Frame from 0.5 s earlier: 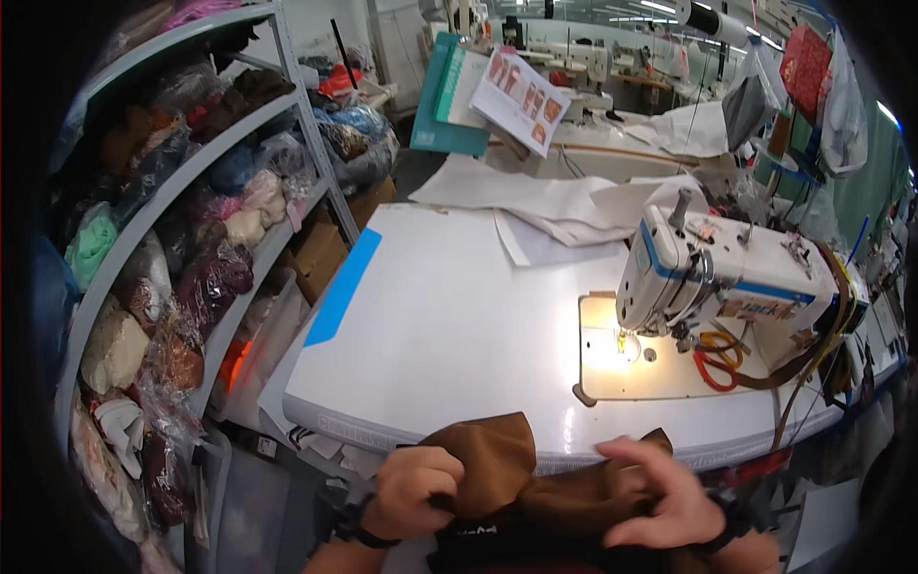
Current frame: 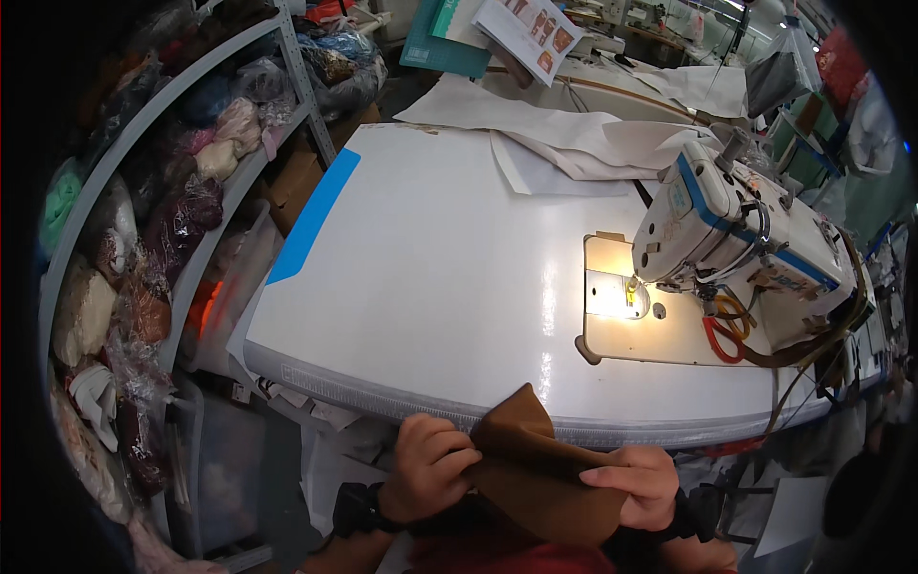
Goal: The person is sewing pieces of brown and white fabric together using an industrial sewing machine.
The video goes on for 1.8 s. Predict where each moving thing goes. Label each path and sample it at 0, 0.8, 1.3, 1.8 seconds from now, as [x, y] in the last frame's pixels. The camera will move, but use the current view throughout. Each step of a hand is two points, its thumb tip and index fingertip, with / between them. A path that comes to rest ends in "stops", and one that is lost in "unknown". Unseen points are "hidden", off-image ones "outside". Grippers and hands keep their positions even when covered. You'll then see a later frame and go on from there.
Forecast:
brown fabric piece: [542, 474] [604, 443] [601, 432] [563, 392]
left hand: [469, 470]/[476, 456] [510, 459]/[514, 447] [522, 450]/[529, 435] [483, 373]/[484, 364]
right hand: [593, 493]/[578, 476] [647, 435]/[652, 414] [652, 409]/[634, 409] [628, 382]/[607, 374]

